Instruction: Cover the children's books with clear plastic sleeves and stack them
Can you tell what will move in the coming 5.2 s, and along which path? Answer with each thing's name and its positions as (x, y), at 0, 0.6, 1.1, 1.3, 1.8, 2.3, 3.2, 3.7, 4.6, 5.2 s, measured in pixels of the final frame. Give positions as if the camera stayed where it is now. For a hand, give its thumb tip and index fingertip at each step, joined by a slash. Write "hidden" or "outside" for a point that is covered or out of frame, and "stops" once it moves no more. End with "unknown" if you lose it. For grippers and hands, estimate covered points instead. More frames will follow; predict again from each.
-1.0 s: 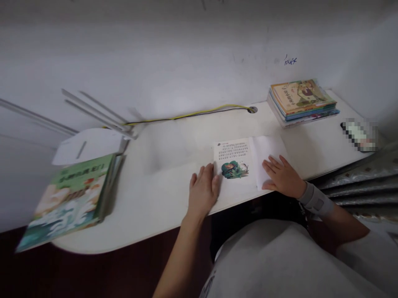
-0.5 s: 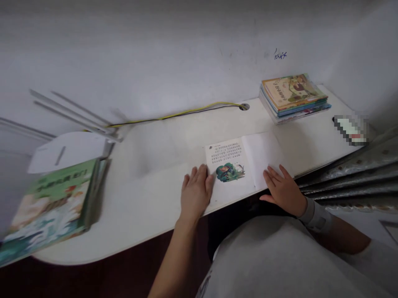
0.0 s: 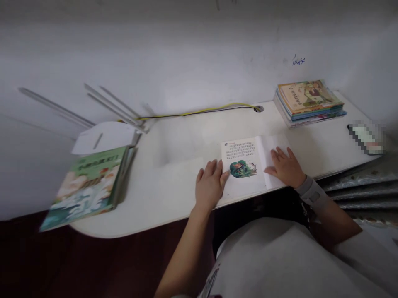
pink children's book: (259, 164) (258, 166) (265, 159) (270, 161) (273, 161) (277, 160) (276, 157) (278, 157) (278, 160) (279, 160)
clear plastic sleeve: (218, 167) (212, 167) (208, 179) (208, 179) (208, 179) (223, 170) (221, 171) (225, 168) (227, 171) (232, 168)
left hand: (225, 173)/(222, 162) (216, 170)/(218, 165) (263, 159)/(274, 158) (264, 172)/(260, 155) (240, 168)/(232, 153) (247, 173)/(238, 157) (248, 181)/(238, 163) (243, 172)/(241, 165) (248, 171)/(235, 155) (232, 144)/(218, 129)
right hand: (263, 170)/(269, 152) (259, 182)/(261, 163) (297, 146)/(280, 138) (296, 150)/(298, 136) (248, 172)/(245, 145) (250, 173)/(245, 157) (247, 168)/(243, 159) (252, 167)/(248, 156) (251, 147)/(250, 138) (251, 148)/(251, 141)

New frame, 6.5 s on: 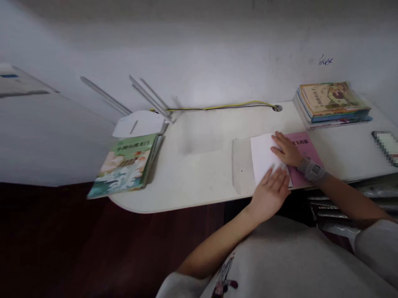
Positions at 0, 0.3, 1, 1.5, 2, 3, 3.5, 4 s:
pink children's book: (291, 161) (289, 161) (289, 161) (288, 163) (286, 161) (286, 162) (286, 152) (280, 159)
clear plastic sleeve: (244, 166) (243, 166) (242, 167) (243, 165) (241, 164) (247, 154) (277, 170) (274, 196)
left hand: (287, 189)/(290, 178) (283, 191)/(288, 184) (280, 193)/(284, 187) (258, 187)/(258, 172) (237, 168)/(234, 159) (241, 160)/(225, 140) (259, 179)/(257, 144) (256, 180)/(267, 168)
right hand: (271, 149)/(270, 137) (272, 154)/(267, 139) (268, 168)/(265, 147) (269, 173)/(269, 152) (271, 176)/(270, 158) (286, 182)/(279, 164) (308, 163)/(299, 156) (305, 181)/(294, 172)

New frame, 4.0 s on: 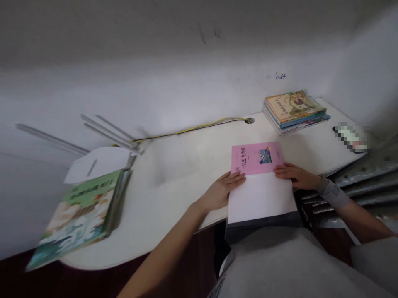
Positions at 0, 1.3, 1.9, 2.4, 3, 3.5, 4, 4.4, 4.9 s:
pink children's book: (259, 169) (257, 158) (262, 160) (263, 160) (265, 160) (263, 160) stops
clear plastic sleeve: (261, 207) (255, 156) (259, 158) stops
left hand: (238, 196)/(247, 181) (244, 165)/(235, 156) (275, 137)/(277, 136) (272, 139)/(276, 136) (286, 141)/(286, 146) (281, 143)/(278, 145) (281, 144)/(279, 146) (280, 144)/(278, 147) (275, 137)/(275, 141)

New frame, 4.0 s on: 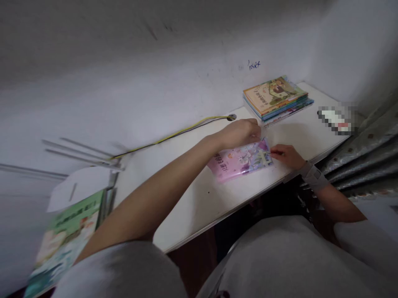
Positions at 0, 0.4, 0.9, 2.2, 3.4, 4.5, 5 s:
pink children's book: (243, 159) (243, 160) (242, 159) (243, 158) (236, 163) (239, 163) (236, 165)
clear plastic sleeve: (243, 156) (243, 157) (241, 156) (242, 155) (236, 162) (238, 160) (235, 163)
left hand: (257, 140)/(256, 142) (256, 140)/(255, 143) (251, 133)/(252, 137) (212, 148)/(212, 149) (230, 161)/(224, 151) (201, 160)/(204, 158) (235, 159)/(226, 150)
right hand: (270, 154)/(268, 155) (273, 155)/(272, 159) (268, 159)/(272, 163) (256, 133)/(255, 132) (236, 160)/(235, 148) (251, 135)/(250, 137) (233, 145)/(231, 139)

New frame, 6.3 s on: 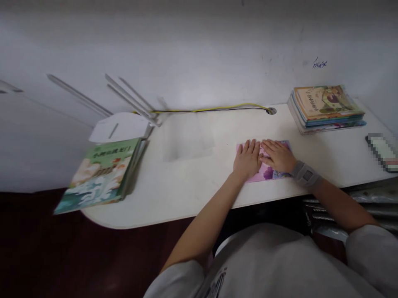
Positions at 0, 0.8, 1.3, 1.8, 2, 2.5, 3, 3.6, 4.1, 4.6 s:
pink children's book: (264, 161) (266, 161) (266, 161) (266, 160) (266, 159) (268, 161) (267, 162) (267, 162) (265, 163) (291, 143)
clear plastic sleeve: (264, 159) (266, 158) (267, 159) (267, 157) (266, 156) (268, 159) (267, 159) (267, 161) (265, 163) (291, 143)
left hand: (262, 154)/(258, 142) (240, 148)/(239, 147) (238, 144)/(239, 146) (248, 144)/(236, 126) (247, 144)/(246, 133) (245, 147)/(243, 148) (244, 145)/(241, 146) (247, 137)/(244, 134) (246, 161)/(244, 164) (272, 154)/(265, 144)
right hand: (262, 158)/(261, 144) (275, 153)/(274, 141) (275, 152)/(274, 141) (276, 151)/(276, 139) (279, 147)/(278, 136) (291, 141)/(288, 140) (285, 140)/(286, 141) (272, 148)/(270, 146) (271, 148)/(270, 147) (314, 136)/(310, 127)

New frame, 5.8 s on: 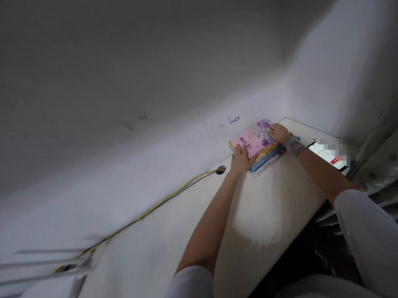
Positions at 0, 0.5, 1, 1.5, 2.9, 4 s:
pink children's book: (254, 139) (233, 154) (195, 210) stops
clear plastic sleeve: (254, 139) (233, 154) (195, 210) stops
clear plastic sleeve: (136, 264) (136, 264) (146, 274) (143, 277) (200, 259) hidden
green children's book: outside outside outside outside outside (191, 264)
left hand: (257, 155)/(244, 146) (229, 177)/(218, 164) (150, 269)/(140, 268) (141, 276)/(147, 273) outside outside/(166, 279)
right hand: (267, 132)/(269, 131) (257, 135)/(257, 126) (239, 222)/(233, 208) (240, 220)/(235, 206) (253, 254)/(243, 237) (250, 257)/(239, 239)

